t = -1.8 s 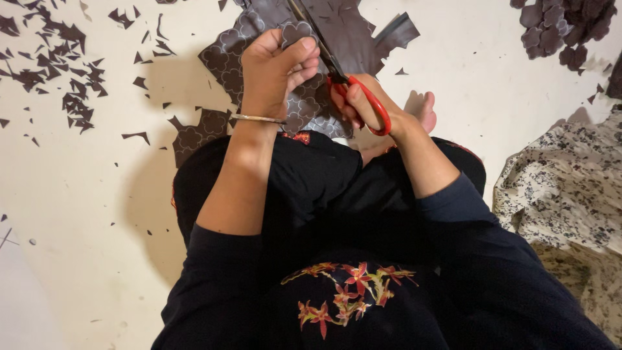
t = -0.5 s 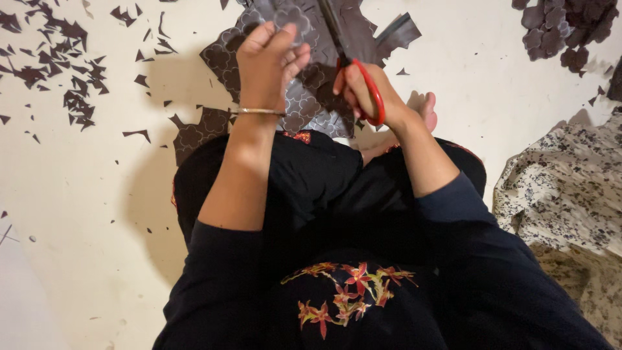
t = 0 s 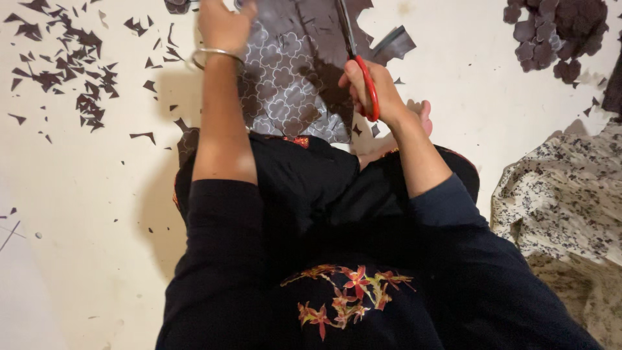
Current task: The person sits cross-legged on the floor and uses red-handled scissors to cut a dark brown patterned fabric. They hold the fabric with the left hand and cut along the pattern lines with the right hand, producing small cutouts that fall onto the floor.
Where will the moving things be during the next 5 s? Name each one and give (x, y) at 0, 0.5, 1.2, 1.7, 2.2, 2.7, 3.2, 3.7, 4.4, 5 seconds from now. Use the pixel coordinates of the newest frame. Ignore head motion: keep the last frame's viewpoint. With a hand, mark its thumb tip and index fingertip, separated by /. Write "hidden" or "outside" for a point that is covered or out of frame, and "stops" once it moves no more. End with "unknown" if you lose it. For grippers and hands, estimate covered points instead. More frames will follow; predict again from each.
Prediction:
red-handled scissors: (355, 56) (377, 40) (421, 24) (403, 34) (460, 14) (438, 24) (337, 94) (341, 91) (346, 84) (346, 81)
brown flower-patterned fabric sheet: (277, 63) (310, 48) (374, 38) (377, 57) (394, 31) (318, 8) outside outside outside outside
left hand: (264, 13)/outside (266, 25)/(266, 17) (297, 35)/(284, 23) (303, 48)/(308, 18) (317, 66)/(317, 42) (282, 26)/(283, 16) (263, 16)/outside (282, 33)/(283, 5) (290, 37)/(291, 8) (284, 23)/outside
right hand: (346, 64)/(344, 89) (363, 47)/(363, 61) (387, 38)/(405, 41) (374, 46)/(391, 52) (413, 28)/(440, 25) (406, 34)/(406, 37) (324, 114)/(328, 105) (332, 107)/(333, 106) (344, 97)/(334, 111) (347, 90)/(336, 114)

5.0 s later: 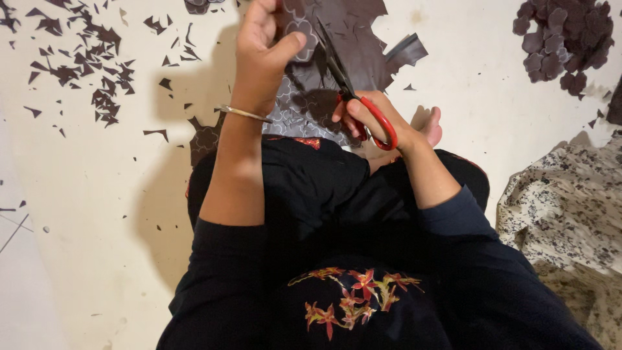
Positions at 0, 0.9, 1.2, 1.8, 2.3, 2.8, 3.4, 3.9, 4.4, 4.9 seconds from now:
red-handled scissors: (350, 93) (357, 103) (359, 105) (343, 96) (350, 101) (350, 91) stops
brown flower-patterned fabric sheet: (316, 24) (315, 33) (315, 33) (314, 31) (325, 42) (334, 35) (336, 44) stops
left hand: (298, 40)/outside (297, 40)/(302, 11) (298, 40)/(304, 10) (308, 40)/outside (313, 59)/outside (323, 38)/(335, 35) (315, 47)/(320, 50) (316, 50)/(318, 55) (328, 48)/(325, 50) (327, 48)/(325, 56)
right hand: (351, 101)/(339, 122) (372, 110)/(348, 137) (376, 106)/(351, 141) (357, 98)/(332, 127) (367, 104)/(336, 131) (365, 95)/(337, 118) (355, 99)/(336, 119) (354, 100)/(339, 123) (348, 101)/(338, 124) (355, 100)/(339, 122)

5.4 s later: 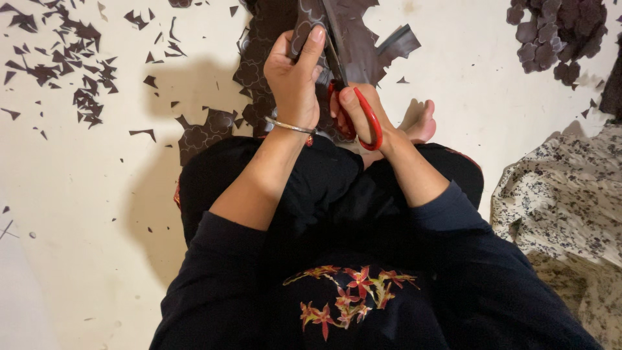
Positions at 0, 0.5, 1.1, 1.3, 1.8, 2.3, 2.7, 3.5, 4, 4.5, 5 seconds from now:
red-handled scissors: (341, 84) (342, 83) (396, 56) (428, 36) (434, 39) (400, 53) (348, 81) stops
brown flower-patterned fabric sheet: (330, 31) (329, 31) (288, 28) (306, 39) (357, 32) (328, 27) (279, 10) (298, 22) (300, 24) stops
left hand: (317, 33)/(315, 43) (314, 31)/(314, 39) (227, 1)/outside (230, 0)/outside (306, 41)/(337, 35) (340, 51)/(333, 24) (294, 20)/outside (325, 49)/(314, 23) (325, 50)/(314, 22) (332, 50)/(320, 29) (336, 50)/(322, 35)
right hand: (350, 90)/(339, 115) (352, 89)/(328, 110) (408, 72)/(379, 97) (404, 45)/(391, 58) (397, 54)/(392, 34) (382, 67)/(369, 68) (353, 99)/(335, 95) (372, 105)/(345, 110) (381, 102)/(360, 117) (387, 99)/(347, 117) (384, 97)/(356, 117)

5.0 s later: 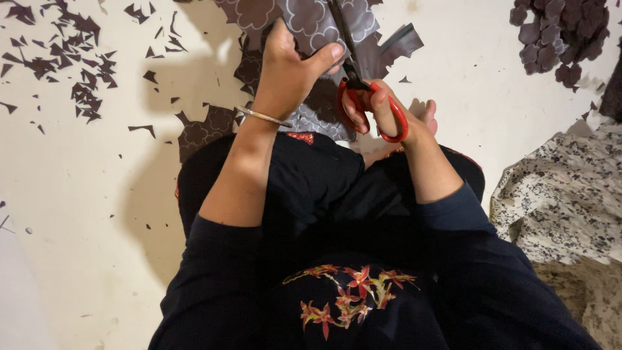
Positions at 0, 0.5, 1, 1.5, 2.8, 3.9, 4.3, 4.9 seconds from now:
red-handled scissors: (355, 81) (355, 79) (354, 77) (375, 89) (368, 104) (368, 109) (369, 111) (368, 114)
brown flower-patterned fabric sheet: (306, 19) (307, 20) (306, 23) (267, 14) (328, 41) (336, 50) (339, 53) (341, 57)
left hand: (340, 47)/(325, 30) (339, 46)/(327, 24) (323, 35)/(315, 10) (283, 23)/(273, 1) (315, 81)/(315, 60) (322, 98)/(318, 78) (320, 105)/(318, 74) (319, 110)/(305, 65)
right hand: (390, 96)/(358, 116) (387, 97)/(361, 114) (377, 93)/(359, 112) (412, 93)/(365, 123) (382, 117)/(364, 132) (385, 131)/(368, 132) (398, 134)/(372, 136) (396, 130)/(370, 138)

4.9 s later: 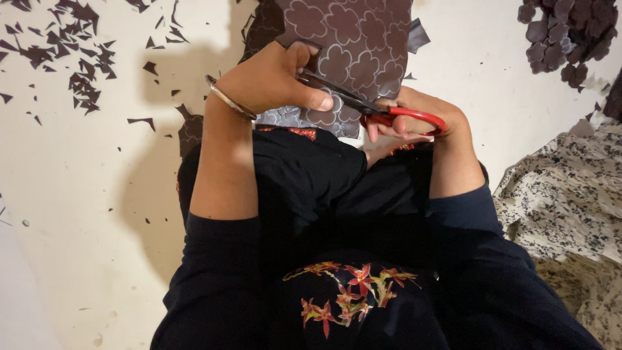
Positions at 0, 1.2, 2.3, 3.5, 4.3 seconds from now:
red-handled scissors: (376, 111) (364, 76) (367, 86) (365, 87) (389, 47)
brown flower-patterned fabric sheet: (350, 51) (355, 29) (356, 39) (355, 41) (315, 73)
small brown flower cutout: hidden (331, 41) (330, 58) (332, 63) (331, 35)
left hand: (326, 106)/(311, 58) (338, 43)/outside (340, 62)/outside (343, 68)/outside (338, 45)/outside
right hand: (407, 128)/(377, 136) (398, 94)/(355, 110) (394, 106)/(354, 114) (393, 107)/(365, 115) (391, 71)/(367, 77)

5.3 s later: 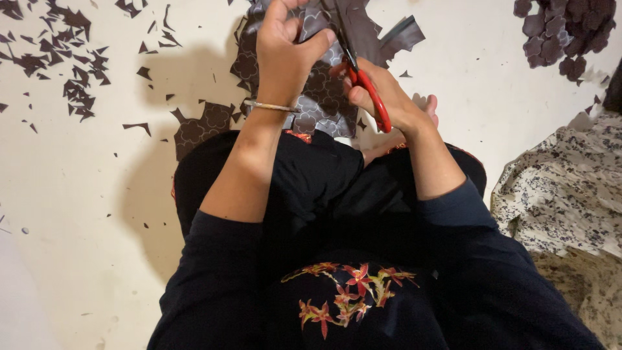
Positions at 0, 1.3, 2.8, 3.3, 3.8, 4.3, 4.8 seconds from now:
small brown flower cutout: (315, 25) (315, 27) (320, 32) (322, 32) (324, 34) stops
left hand: (331, 32)/outside (324, 35)/(311, 6) (327, 36)/(324, 44) (330, 36)/(327, 42) stops
right hand: (355, 93)/(337, 77) (369, 88)/(362, 98) (374, 91)/(346, 96) (383, 91)/(346, 98) (380, 90)/(348, 99) (382, 90)/(345, 99) (381, 85)/(350, 99)

